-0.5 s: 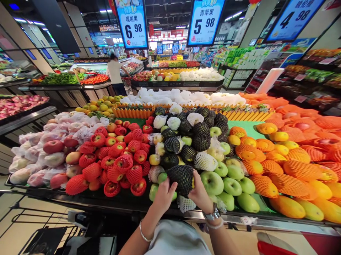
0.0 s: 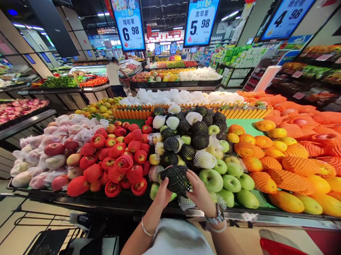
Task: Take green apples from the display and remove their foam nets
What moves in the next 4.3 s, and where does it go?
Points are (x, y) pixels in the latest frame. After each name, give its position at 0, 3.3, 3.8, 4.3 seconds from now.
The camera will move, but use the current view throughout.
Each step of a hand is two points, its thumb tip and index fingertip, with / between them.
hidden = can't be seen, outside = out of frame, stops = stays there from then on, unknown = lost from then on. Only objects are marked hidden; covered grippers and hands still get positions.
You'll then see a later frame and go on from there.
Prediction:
green apple in black foam net: (177, 180) (165, 185) (169, 187) (167, 180)
left hand: (168, 176)/(171, 167) (162, 176)/(168, 171) (162, 177)/(165, 175) (158, 171)/(162, 167)
right hand: (183, 186)/(180, 171) (170, 190)/(161, 185) (175, 196)/(165, 185) unknown

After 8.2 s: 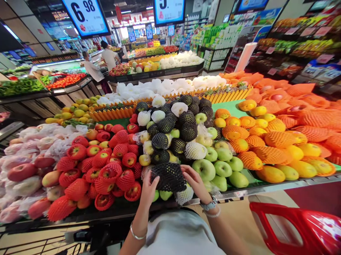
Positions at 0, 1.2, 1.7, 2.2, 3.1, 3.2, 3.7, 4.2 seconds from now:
green apple: (235, 164) (235, 164) (236, 164) (232, 161) (250, 168) (250, 164) (195, 164) (187, 170)
black foam net: (168, 177) (169, 184) (158, 178) (159, 180) (165, 180) (165, 180) (174, 183) (174, 187)
left hand: (158, 176)/(155, 170) (161, 183)/(161, 181) (154, 182)/(150, 185) (151, 186)/(149, 185) unknown
right hand: (181, 173)/(177, 169) (194, 178)/(189, 171) (232, 169)/(233, 164) (231, 165)/(234, 155) (238, 165)/(266, 167) (239, 163)/(262, 164) (204, 171)/(195, 162) (191, 175)/(190, 160)

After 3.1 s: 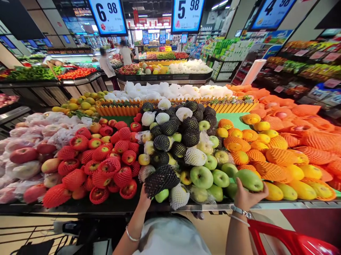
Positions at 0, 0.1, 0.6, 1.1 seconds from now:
green apple: (248, 181) (249, 176) (195, 169) (186, 174)
black foam net: (162, 181) (162, 181) (170, 186) (170, 190)
right hand: (236, 176)/(265, 181) (238, 174)/(262, 178) (203, 177)/(195, 167) (189, 179)/(190, 165)

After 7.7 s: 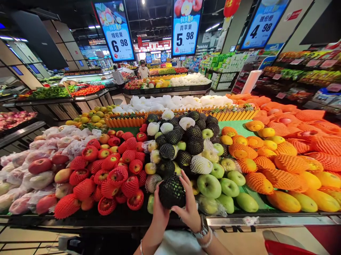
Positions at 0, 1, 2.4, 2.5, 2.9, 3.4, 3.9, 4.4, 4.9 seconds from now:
green apple: (173, 192) (175, 198) (174, 198) (174, 196) (175, 196) (176, 193) (177, 192) (179, 187) (187, 149)
black foam net: (172, 192) (174, 198) (173, 198) (173, 196) (173, 196) (175, 193) (176, 192) (179, 187) (186, 148)
left hand: (159, 189)/(162, 185) (163, 189)/(167, 187) (165, 189)/(169, 185) (165, 189)/(168, 186) (166, 185)/(170, 184) (167, 184)/(171, 181) (166, 184)/(170, 182) (169, 183)/(172, 177) (156, 185)/(158, 175)
right hand: (172, 207)/(178, 179) (178, 201)/(180, 184) (176, 205)/(171, 192) (174, 203)/(170, 189) (178, 199)/(174, 189) (182, 199)/(176, 184) (188, 193)/(182, 180) (182, 189)/(178, 178) (186, 149)/(190, 142)

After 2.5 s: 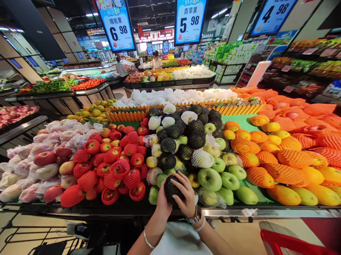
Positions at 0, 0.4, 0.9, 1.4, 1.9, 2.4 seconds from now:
green apple: (174, 188) (175, 188) (176, 186) (177, 185) (180, 180) (188, 143)
black foam net: (173, 188) (174, 188) (176, 186) (177, 185) (180, 180) (188, 142)
left hand: (166, 182)/(169, 179) (167, 178)/(171, 177) (167, 176)/(172, 174) (167, 177)/(171, 175) (169, 176)/(173, 170) (157, 177)/(159, 169)
right hand: (175, 194)/(171, 182) (178, 191)/(174, 181) (182, 191)/(177, 176) (189, 185)/(182, 173) (182, 182)/(179, 171) (187, 143)/(192, 137)

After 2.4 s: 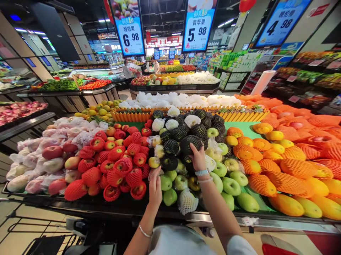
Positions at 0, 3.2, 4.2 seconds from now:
right hand: (190, 145)/(195, 139) (171, 187)/(166, 184) (189, 189)/(182, 191)

